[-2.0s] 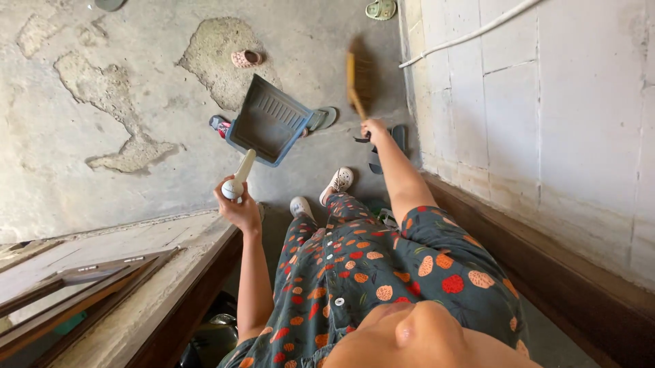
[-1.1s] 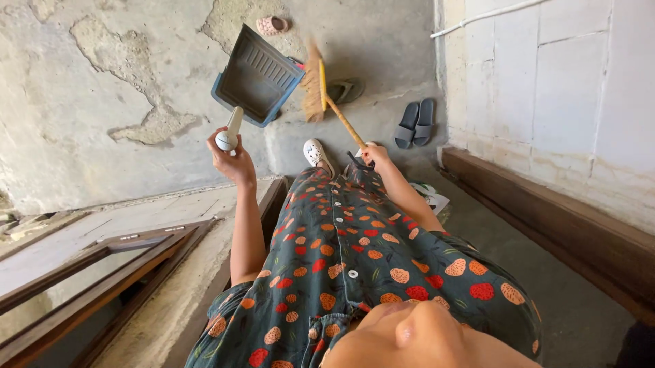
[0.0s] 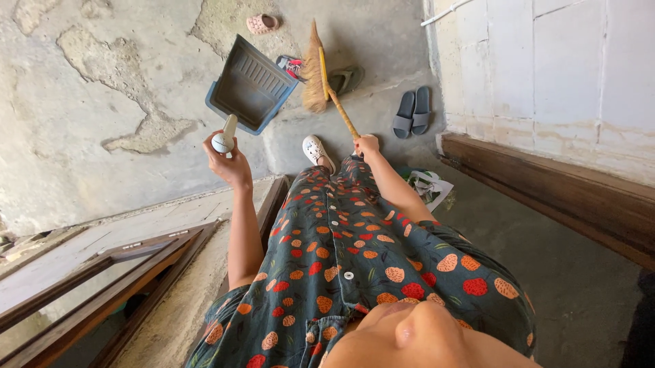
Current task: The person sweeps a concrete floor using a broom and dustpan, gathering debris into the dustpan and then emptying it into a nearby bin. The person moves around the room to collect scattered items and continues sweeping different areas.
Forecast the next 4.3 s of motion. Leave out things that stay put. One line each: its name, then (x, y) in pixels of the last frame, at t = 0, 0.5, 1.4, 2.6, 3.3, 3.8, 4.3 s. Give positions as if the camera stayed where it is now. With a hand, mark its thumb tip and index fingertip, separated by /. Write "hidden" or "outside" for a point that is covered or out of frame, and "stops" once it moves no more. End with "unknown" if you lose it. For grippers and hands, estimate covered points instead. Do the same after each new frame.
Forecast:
yellow-handled broom: (327, 88) (400, 74) (324, 61) (258, 84) (361, 24) (250, 24) (370, 31)
blue long-handled dustpan: (251, 90) (263, 88) (237, 92) (187, 101) (201, 85) (219, 83) (240, 79)
left hand: (233, 137)/(218, 134) (240, 136)/(225, 132) (219, 149)/(202, 147) (189, 165)/(171, 167) (202, 147)/(185, 148) (217, 152)/(201, 151) (238, 142)/(222, 141)
right hand: (354, 139)/(355, 141) (397, 130)/(400, 124) (346, 118)/(348, 110) (300, 137)/(301, 130) (360, 112)/(369, 105) (285, 77)/(285, 77) (367, 100)/(368, 101)

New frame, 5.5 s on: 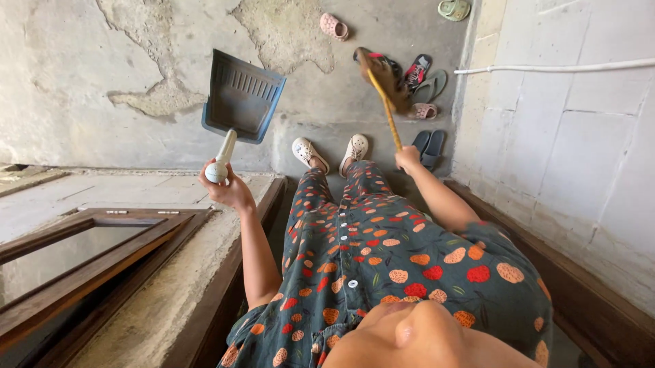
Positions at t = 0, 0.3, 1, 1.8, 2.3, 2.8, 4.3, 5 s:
yellow-handled broom: (386, 100) (283, 111) outside (463, 21) outside outside outside outside
blue long-handled dustpan: (243, 101) (208, 89) (199, 24) outside outside outside outside outside
left hand: (227, 165)/(210, 165) (193, 160)/(174, 161) (173, 96)/(152, 92) outside outside outside outside outside
right hand: (394, 159)/(396, 149) (297, 152)/(300, 153) (317, 71)/(315, 64) (441, 110)/(449, 101) (369, 45)/(370, 46) (402, 57)/(408, 50) outside outside

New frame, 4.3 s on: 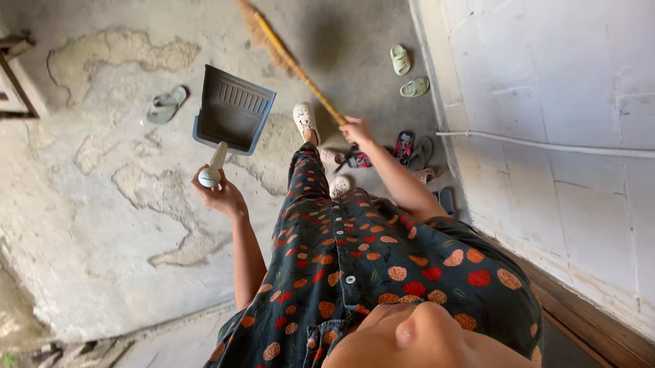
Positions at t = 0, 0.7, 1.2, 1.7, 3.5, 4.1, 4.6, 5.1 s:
yellow-handled broom: (295, 67) (329, 22) outside outside outside outside outside outside
blue long-handled dustpan: (233, 113) outside outside outside outside outside outside outside
left hand: (221, 170)/(206, 169) (198, 56)/(180, 46) outside outside outside outside outside outside
right hand: (340, 126)/(344, 116) (337, 78)/(338, 80) (382, 16)/(386, 11) outside outside outside outside outside

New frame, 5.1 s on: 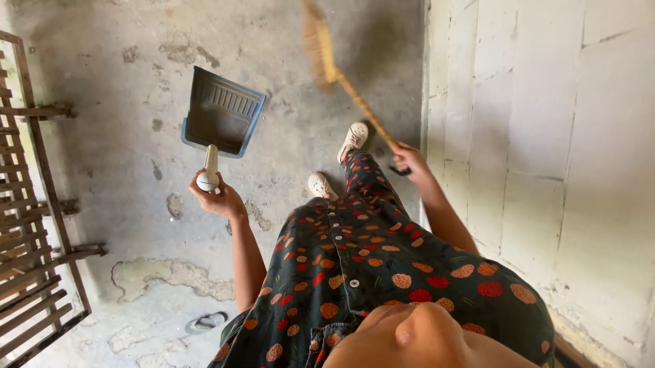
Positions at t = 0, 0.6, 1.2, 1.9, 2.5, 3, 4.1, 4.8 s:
yellow-handled broom: (339, 77) (330, 60) outside outside outside outside outside outside
blue long-handled dustpan: (222, 117) (248, 64) outside outside outside outside outside outside
left hand: (217, 172)/(200, 173) (239, 120)/(225, 116) (232, 36)/(216, 26) outside outside outside outside outside
right hand: (393, 144)/(392, 138) (338, 87)/(339, 89) (439, 41)/(437, 36) outside outside outside outside outside

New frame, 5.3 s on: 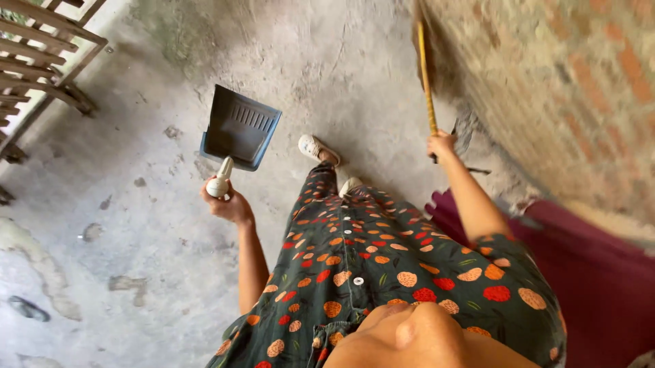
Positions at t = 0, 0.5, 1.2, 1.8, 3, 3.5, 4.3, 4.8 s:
yellow-handled broom: (427, 87) (266, 97) outside outside outside outside (173, 68) (169, 73)
blue long-handled dustpan: (239, 131) (201, 96) (207, 68) (168, 65) (83, 53) (75, 30) (176, 103) (229, 104)
left hand: (226, 178)/(210, 179) (196, 152)/(179, 152) (217, 129)/(200, 135) (204, 118)/(189, 127) (129, 86)/(113, 95) (129, 57)/(116, 64) (223, 73)/(221, 80) (274, 65)/(279, 69)
right hand: (427, 133)/(431, 125) (319, 128)/(323, 120) (376, 47)/(372, 44) (330, 12)/(325, 3) outside outside outside (161, 19)/(162, 23)

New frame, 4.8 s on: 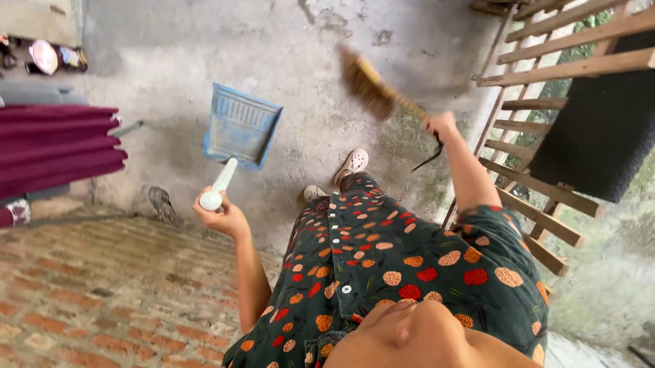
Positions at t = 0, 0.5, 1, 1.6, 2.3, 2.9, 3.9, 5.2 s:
yellow-handled broom: (387, 92) (295, 110) (351, 87) (226, 82) outside outside outside outside
blue long-handled dustpan: (242, 130) (207, 156) (182, 153) (126, 86) (109, 17) outside outside outside
left hand: (221, 189)/(204, 191) (203, 210)/(187, 217) (178, 207)/(160, 217) (127, 140)/(103, 140) (102, 78)/(72, 75) outside outside outside
right hand: (410, 134)/(410, 131) (339, 185)/(338, 186) (384, 114)/(386, 118) (294, 130)/(295, 138) (300, 36)/(297, 53) (328, 18)/(334, 18) outside outside

